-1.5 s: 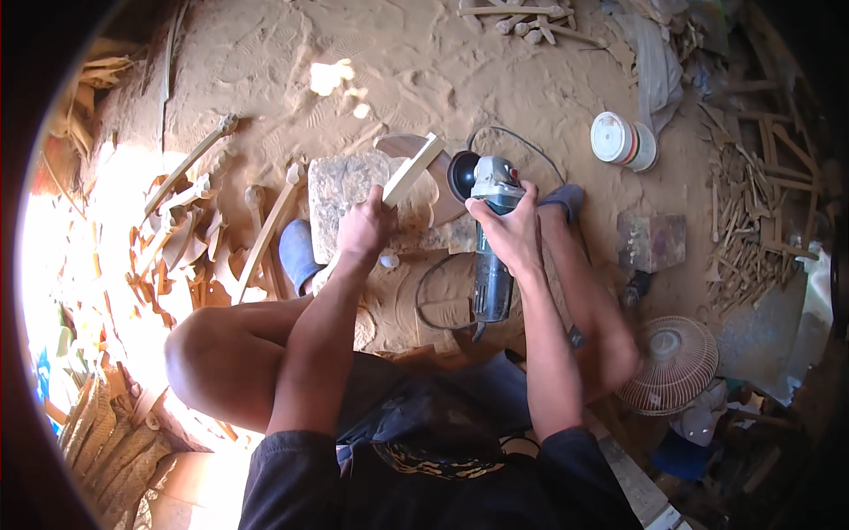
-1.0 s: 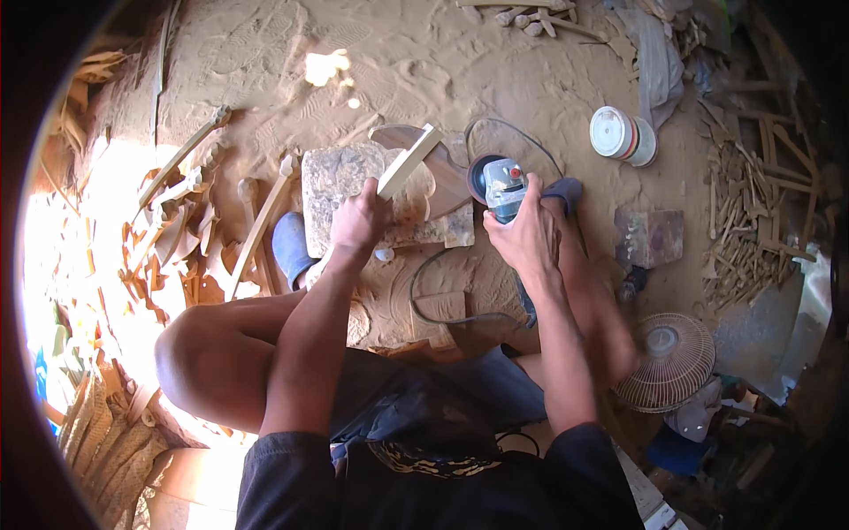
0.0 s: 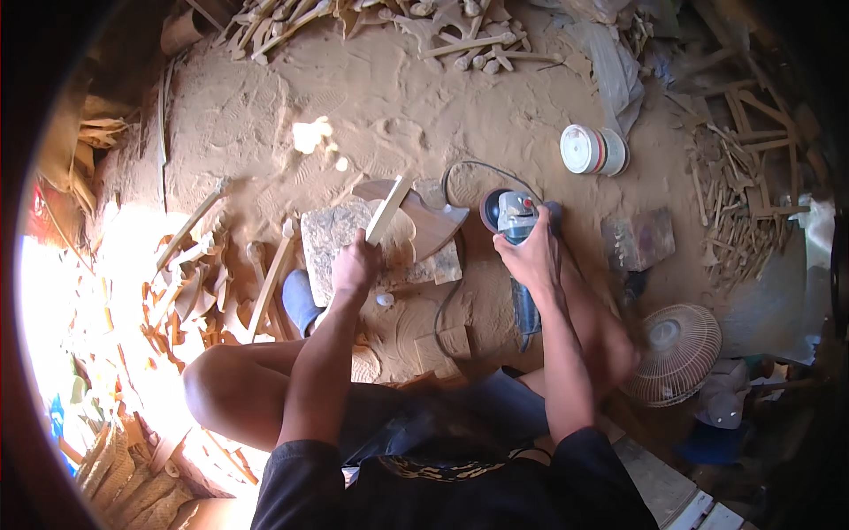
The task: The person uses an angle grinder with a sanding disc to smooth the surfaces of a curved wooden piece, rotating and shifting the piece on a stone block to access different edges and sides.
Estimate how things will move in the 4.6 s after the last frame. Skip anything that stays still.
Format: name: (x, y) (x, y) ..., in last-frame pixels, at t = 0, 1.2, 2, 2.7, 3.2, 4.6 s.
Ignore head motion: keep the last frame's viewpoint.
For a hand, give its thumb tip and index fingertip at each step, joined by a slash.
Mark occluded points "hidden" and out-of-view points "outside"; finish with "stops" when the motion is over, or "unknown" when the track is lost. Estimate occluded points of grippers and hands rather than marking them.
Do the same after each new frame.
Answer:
angle grinder with sanding disc: (519, 232) (459, 265) (455, 269) (465, 237) (440, 227) (460, 233)
left hand: (370, 246)/(362, 240) (392, 227)/(394, 252) stops
right hand: (498, 237)/(535, 208) (446, 278)/(476, 234) (444, 283)/(474, 238) (449, 247)/(485, 203) (430, 239)/(460, 190) (444, 246)/(481, 205)

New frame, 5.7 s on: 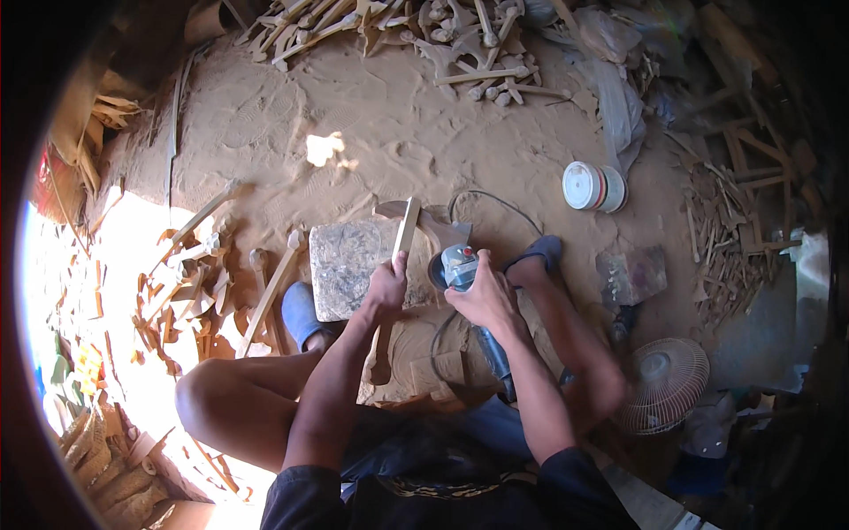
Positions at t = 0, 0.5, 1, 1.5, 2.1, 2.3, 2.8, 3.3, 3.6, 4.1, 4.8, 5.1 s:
angle grinder with sanding disc: (466, 281) (566, 302) (525, 297) (487, 311) (467, 317) (480, 309) (469, 304) (489, 294) (477, 303) (484, 295) (459, 286) (458, 286)
wooden axe with curved blade: (402, 246) (384, 235) (402, 256) (417, 251) (423, 252) stops
left hand: (405, 252)/(402, 276) (385, 244)/(393, 215) (372, 263)/(350, 239) (387, 262)/(356, 256) (394, 261)/(363, 257) (393, 261)/(363, 256) (393, 261)/(364, 256) (395, 261)/(366, 257) (394, 260)/(365, 257) (395, 260)/(366, 257) (395, 260)/(365, 252) (394, 259)/(365, 249)
right hand: (457, 290)/(488, 254) (552, 298)/(590, 279) (507, 301)/(545, 272) (470, 318)/(508, 281) (455, 327)/(486, 290) (465, 318)/(500, 284) (457, 314)/(489, 273) (473, 304)/(508, 269) (464, 312)/(498, 274) (470, 304)/(505, 268) (458, 304)/(479, 253) (458, 303)/(474, 257)

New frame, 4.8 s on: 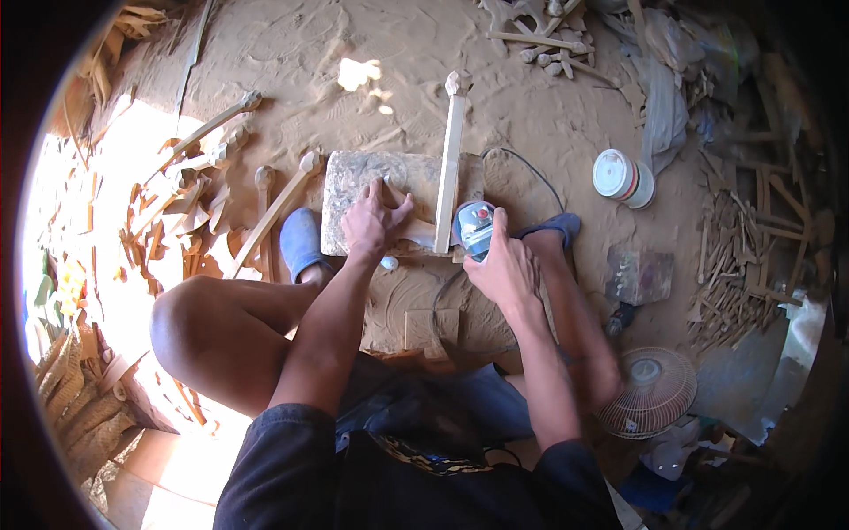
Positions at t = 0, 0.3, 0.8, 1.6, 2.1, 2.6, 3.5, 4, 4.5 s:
angle grinder with sanding disc: (479, 241) (478, 241) (492, 223) (542, 256) (512, 294) (492, 301) (537, 258) (549, 284) (573, 297)
wooden axe with curved blade: (447, 196) (447, 196) (449, 196) (446, 197) (448, 208) (448, 212) (447, 211) (449, 211) (451, 158)
left hand: (412, 200)/(381, 187) (412, 199)/(381, 183) (413, 199)/(382, 184) (412, 203)/(383, 181) (426, 257)/(430, 241) (427, 257)/(424, 246) (422, 256)/(421, 246) (425, 259)/(421, 246) (428, 155)/(435, 147)
right hand: (474, 259)/(507, 211) (474, 258)/(501, 214) (489, 241)/(510, 194) (522, 258)/(570, 234) (495, 297)/(537, 269) (478, 308)/(514, 277) (519, 261)/(552, 232) (530, 283)/(551, 250) (599, 269)/(585, 262)

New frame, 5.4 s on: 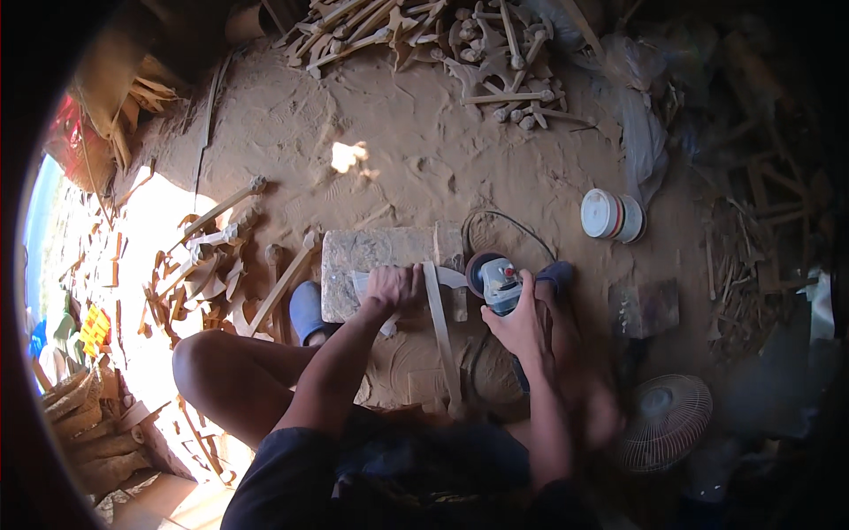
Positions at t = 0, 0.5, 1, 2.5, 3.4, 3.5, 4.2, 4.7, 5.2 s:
angle grinder with sanding disc: (504, 298) (464, 285) (474, 303) (488, 275) (512, 291) (520, 297) (481, 311) (467, 319) (465, 324)
right hand: (486, 311)/(522, 272) (454, 298)/(484, 255) (464, 315)/(496, 276) (462, 272)/(485, 224) (480, 276)/(507, 242) (486, 282)/(512, 260) (471, 323)/(498, 283) (458, 331)/(483, 292) (453, 335)/(482, 297)

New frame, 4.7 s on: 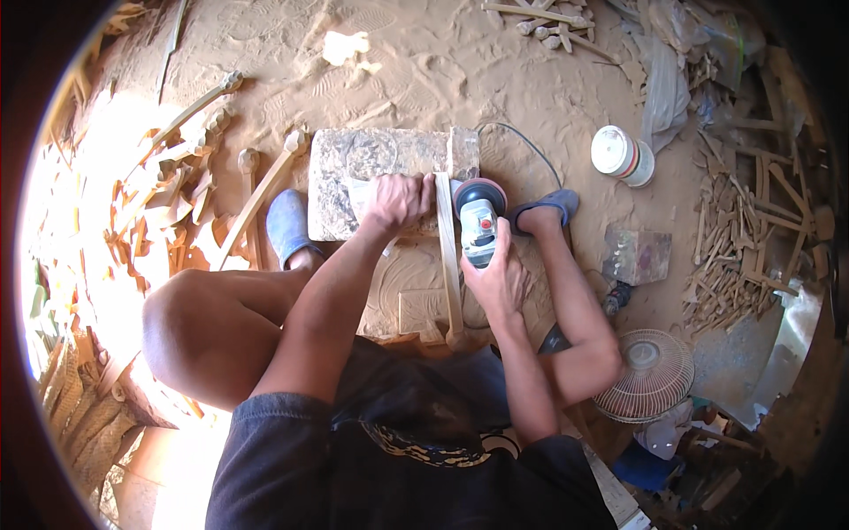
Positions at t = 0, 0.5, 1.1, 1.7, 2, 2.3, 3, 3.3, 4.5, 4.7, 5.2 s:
angle grinder with sanding disc: (480, 245) (478, 250) (491, 249) (523, 241) (519, 248) (563, 253) (595, 254) (579, 253) (457, 252) (464, 245) (502, 240)
wooden axe with curved blade: (447, 229) (446, 228) (443, 228) (445, 228) (438, 228) (445, 223) (421, 201) (426, 199) (383, 201) stops
left hand: (428, 181)/(418, 189) (430, 177)/(415, 196) (427, 178)/(412, 194) (429, 181)/(415, 190) (415, 183)/(413, 177) (425, 178)/(411, 187) (423, 257)/(415, 263) (431, 160)/(408, 155) (375, 164)/(330, 140) stops
right hand: (468, 257)/(503, 217) (462, 261)/(501, 223) (476, 257)/(518, 226) (500, 239)/(540, 211) (502, 251)/(534, 219) (542, 250)/(579, 230) (582, 250)/(619, 238) (557, 251)/(603, 232) (450, 268)/(475, 213) (455, 263)/(482, 211) (484, 250)/(523, 214)

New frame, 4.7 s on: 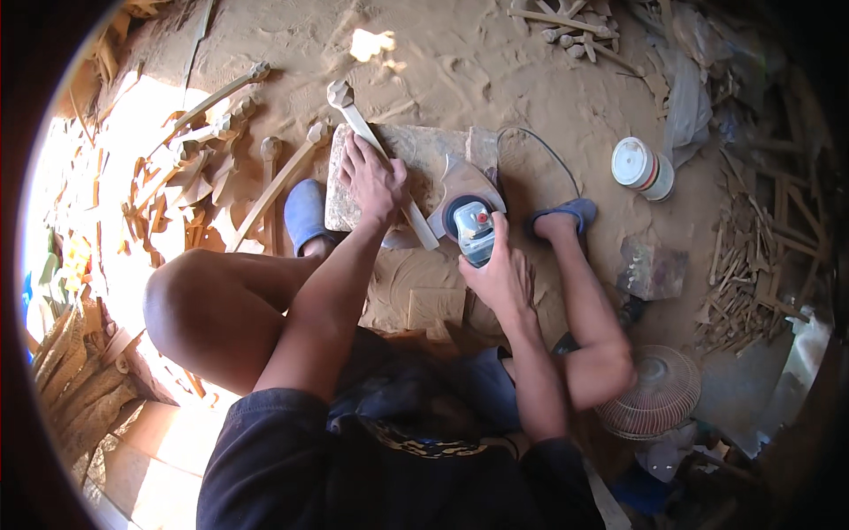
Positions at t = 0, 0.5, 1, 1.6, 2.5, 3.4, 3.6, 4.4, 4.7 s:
angle grinder with sanding disc: (478, 244) (515, 241) (466, 237) (525, 228) (485, 201) (515, 220) (530, 238) (561, 275) (577, 268)
wooden axe with curved blade: (403, 196) (401, 195) (403, 195) (406, 195) (406, 195) (403, 195) (405, 194) (419, 189) (423, 187)
left hand: (396, 160)/(352, 133) (394, 159)/(352, 132) (396, 158)/(356, 132) (397, 160)/(357, 132) (400, 161)/(359, 133) (400, 161)/(358, 132) (399, 159)/(358, 132) (391, 158)/(348, 146) (402, 187)/(414, 159)
right hand: (467, 260)/(497, 211) (497, 250)/(538, 217) (454, 252)/(485, 203) (503, 234)/(545, 205) (472, 211)/(507, 171) (498, 226)/(536, 199) (507, 239)/(547, 214) (542, 262)/(584, 257) (558, 258)/(601, 250)

